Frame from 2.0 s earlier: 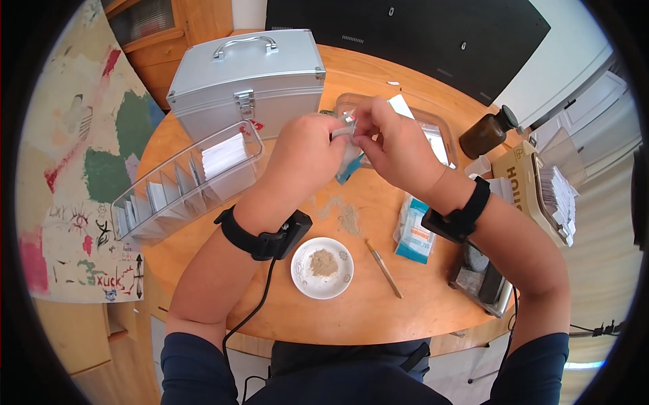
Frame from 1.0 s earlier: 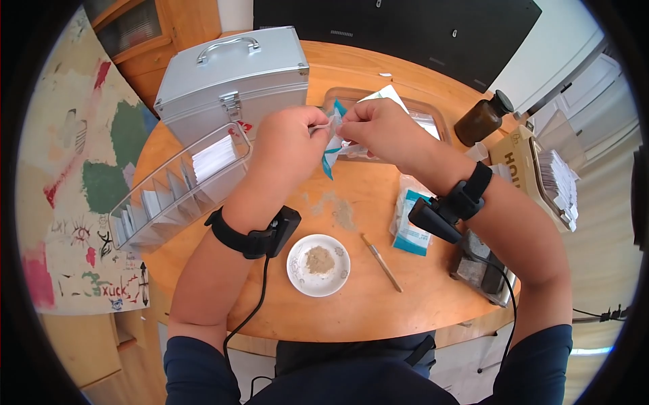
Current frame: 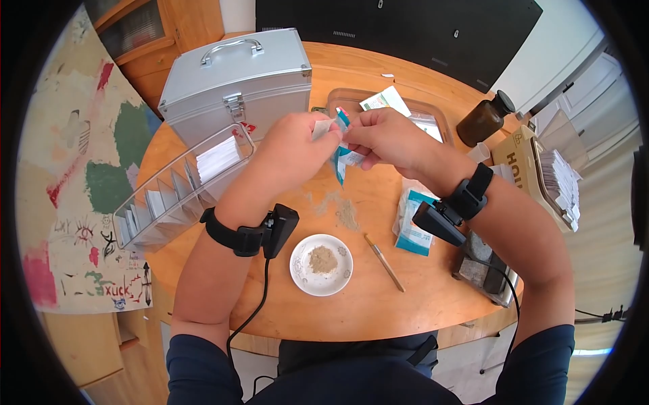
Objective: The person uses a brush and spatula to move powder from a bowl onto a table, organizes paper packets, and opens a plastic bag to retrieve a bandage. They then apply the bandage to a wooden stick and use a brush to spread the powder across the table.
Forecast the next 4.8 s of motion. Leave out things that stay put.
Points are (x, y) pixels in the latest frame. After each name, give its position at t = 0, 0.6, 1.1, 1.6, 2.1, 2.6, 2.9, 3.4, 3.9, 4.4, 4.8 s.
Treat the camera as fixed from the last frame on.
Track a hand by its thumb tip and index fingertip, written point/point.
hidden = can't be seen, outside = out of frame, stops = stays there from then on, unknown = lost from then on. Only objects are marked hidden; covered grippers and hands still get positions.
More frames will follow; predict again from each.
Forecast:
crumpled teal and clear plastic wrapper with scraps: (342, 148) (343, 149) (334, 150) (313, 138) (316, 144) (328, 149) (332, 142) (340, 134) (339, 127) (342, 132) (344, 145)
white backing paper strip: hidden hidden hidden (364, 147) (366, 138) (313, 116) (317, 111) hidden hidden hidden hidden
left hand: (335, 136)/(330, 139) (335, 132)/(330, 124) (328, 137)/(317, 137) (302, 129)/(295, 124) (307, 131)/(301, 119) (319, 131)/(310, 116) (316, 126)/(310, 110) (329, 113)/(332, 110) (333, 125)/(331, 125) (334, 113)/(321, 106) (343, 126)/(341, 126)
right hand: (343, 133)/(346, 143) (347, 138)/(351, 146) (340, 133)/(340, 139) (385, 149)/(378, 136) (382, 142)/(383, 137) (316, 129)/(323, 127) (319, 129)/(329, 129) (348, 131)/(355, 128) (341, 128)/(340, 126) (348, 119)/(348, 119) (345, 135)/(349, 132)

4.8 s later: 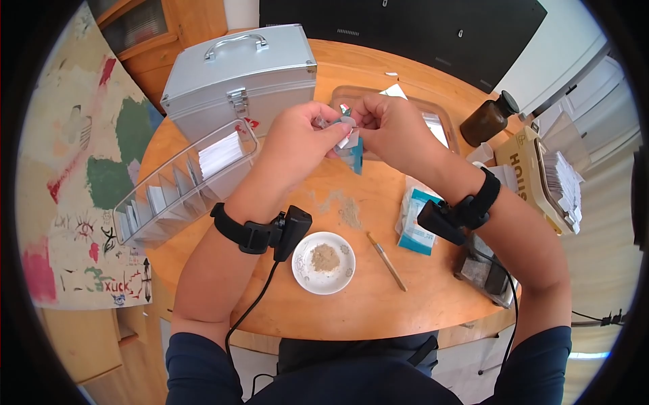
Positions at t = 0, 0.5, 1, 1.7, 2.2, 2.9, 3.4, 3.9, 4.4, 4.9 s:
crumpled teal and clear plastic wrapper with scraps: (349, 142) (347, 140) (360, 143) (356, 154) (328, 130) (290, 97) (306, 115) (327, 132) (321, 117) (316, 113)
small translucent paper scrap: hidden hidden hidden hidden (307, 149) (327, 120) (344, 97) (320, 105) hidden hidden
left hand: (348, 123)/(346, 123) (337, 127)/(336, 126) (347, 113)/(348, 120) (350, 128)/(345, 123) (320, 109)/(316, 103) (277, 76)/(269, 70) (293, 94)/(288, 88) (315, 110)/(314, 101) (310, 100)/(308, 96) (302, 96)/(300, 91)
right hand: (350, 132)/(354, 129) (344, 132)/(346, 124) (354, 125)/(359, 120) (349, 145)/(351, 127) (355, 98)/(359, 93) (317, 158)/(316, 157) (355, 105)/(349, 104) (330, 112)/(328, 108) (379, 73)/(376, 71) (431, 132)/(437, 122)

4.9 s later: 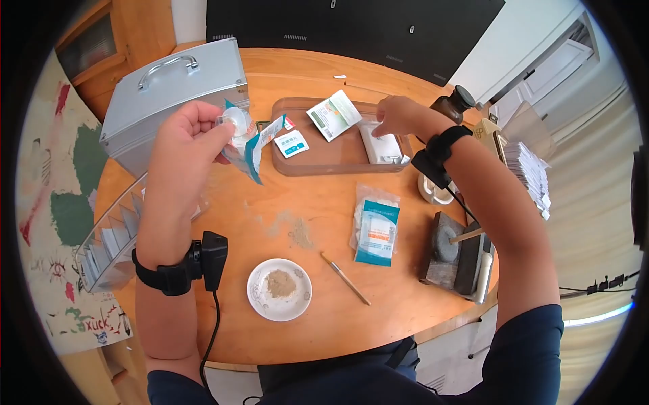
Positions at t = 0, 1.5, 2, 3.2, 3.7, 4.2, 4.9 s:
crumpled teal and clear plastic wrapper with scraps: (246, 140) (269, 161) (266, 157) (283, 161) (281, 157) (272, 159) (239, 133)
clear bandage wrapper scrap: (377, 134) (373, 120) (241, 132) hidden hidden hidden hidden
left hand: (229, 123)/(228, 117) (254, 143)/(253, 136) (252, 142)/(255, 136) (268, 140)/(269, 136) (267, 140)/(268, 133) (260, 137)/(257, 133) (222, 117)/(220, 113)
right hand: (381, 137)/(386, 126) (374, 113)/(374, 112) (269, 127)/(266, 115) (287, 144)/(287, 141) (282, 141)/(285, 139) (278, 140)/(276, 129) (334, 133)/(330, 128)

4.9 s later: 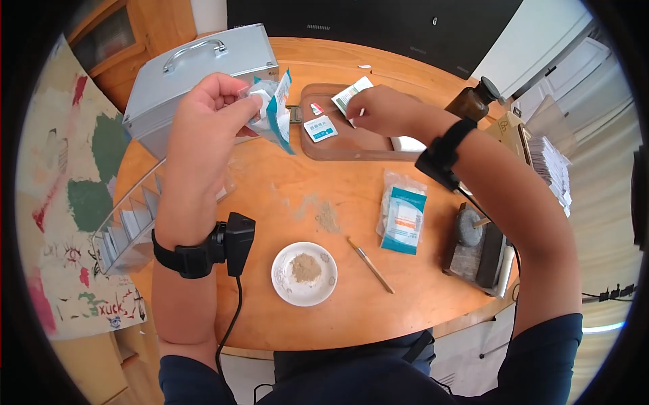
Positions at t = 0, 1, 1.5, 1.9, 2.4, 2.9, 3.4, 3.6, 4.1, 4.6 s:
crumpled teal and clear plastic wrapper with scraps: (272, 111) (282, 121) (285, 123) (286, 126) (282, 125) (273, 120) (284, 132) (294, 136) (310, 134) (302, 132)
small red and white paper scrap: (316, 108) (316, 108) (316, 108) (316, 108) (316, 108) (316, 108) (325, 88) (319, 78) (308, 98) (297, 119)
green and white bandage packet: (352, 97) (352, 97) (357, 117) (370, 118) (363, 104) (360, 133) stops
clear bag of flat white sheets: (408, 143) (421, 116) (407, 137) stops
left hand: (255, 95)/(252, 92) (268, 104)/(264, 100) (271, 108)/(266, 103) (272, 108)/(267, 105) (269, 107)/(266, 103) (260, 103)/(255, 100) (275, 115)/(270, 111) (284, 119)/(279, 116) (298, 118)/(294, 115) (289, 114)/(285, 108)
right hand: (363, 119)/(359, 114) (412, 114)/(423, 98) (376, 114)/(347, 98) (376, 113)/(365, 100) (401, 109)/(389, 108) (332, 103)/(328, 102) (329, 90)/(324, 86) (326, 80)/(319, 83) (313, 121)/(316, 119) (388, 167)/(380, 165)

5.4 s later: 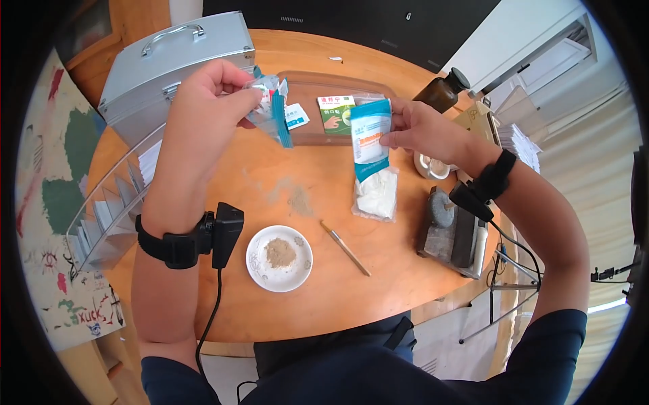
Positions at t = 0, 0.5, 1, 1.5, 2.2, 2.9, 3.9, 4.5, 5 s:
small red and white paper scrap: (272, 93) (267, 93) (262, 92) (258, 91) hidden hidden hidden hidden hidden
teal cotton swab packet: (370, 139) (367, 121) (364, 109) (364, 105) (344, 117) stops
small white and teal wipe sachet: (296, 116) (296, 116) (296, 116) (296, 116) (296, 116) (306, 100) (299, 118) hidden hidden
clear bag of white cotton: (376, 193) (376, 193) (376, 193) (376, 193) (376, 193) (376, 193) (382, 183) (311, 111) (319, 109)
left hand: (259, 90)/(254, 84) (257, 87)/(251, 83) (256, 87)/(250, 83) (254, 86)/(247, 83) (246, 84)/(241, 81) (247, 84)/(241, 81) (250, 88)/(246, 84) (250, 88)/(244, 85) (261, 99)/(253, 92)
right hand: (380, 138)/(373, 129) (378, 121)/(367, 119) (391, 111)/(381, 107) (387, 101)/(382, 97) (324, 106)/(318, 90) (310, 98)/(308, 96) (394, 168)/(392, 161) (344, 104)/(350, 108) (291, 103)/(279, 112)

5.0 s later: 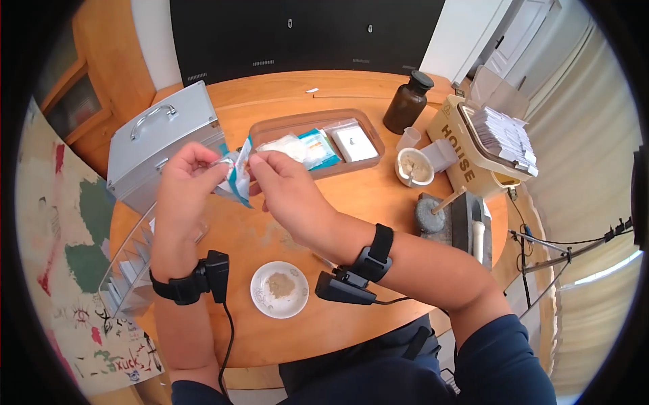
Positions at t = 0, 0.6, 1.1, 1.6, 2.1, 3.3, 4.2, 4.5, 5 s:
crumpled teal and clear plastic wrapper with scraps: (237, 174) (251, 180) (249, 187) (249, 187) (250, 188) (253, 181) (249, 168) (247, 175) (250, 178)
left hand: (225, 165)/(218, 160) (242, 177)/(235, 169) (242, 175)/(237, 170) (240, 175)/(235, 169) (241, 177)/(236, 172) (241, 164)/(236, 160) (232, 164)/(227, 157) (238, 166)/(231, 151) (248, 167)/(235, 151)
right hand: (248, 163)/(244, 170) (330, 142)/(338, 139) (361, 118)/(362, 115) (380, 122)/(374, 124) (369, 134)/(362, 129) (252, 166)/(253, 164) (252, 149)/(255, 152) (241, 165)/(244, 168) (248, 161)/(253, 169)

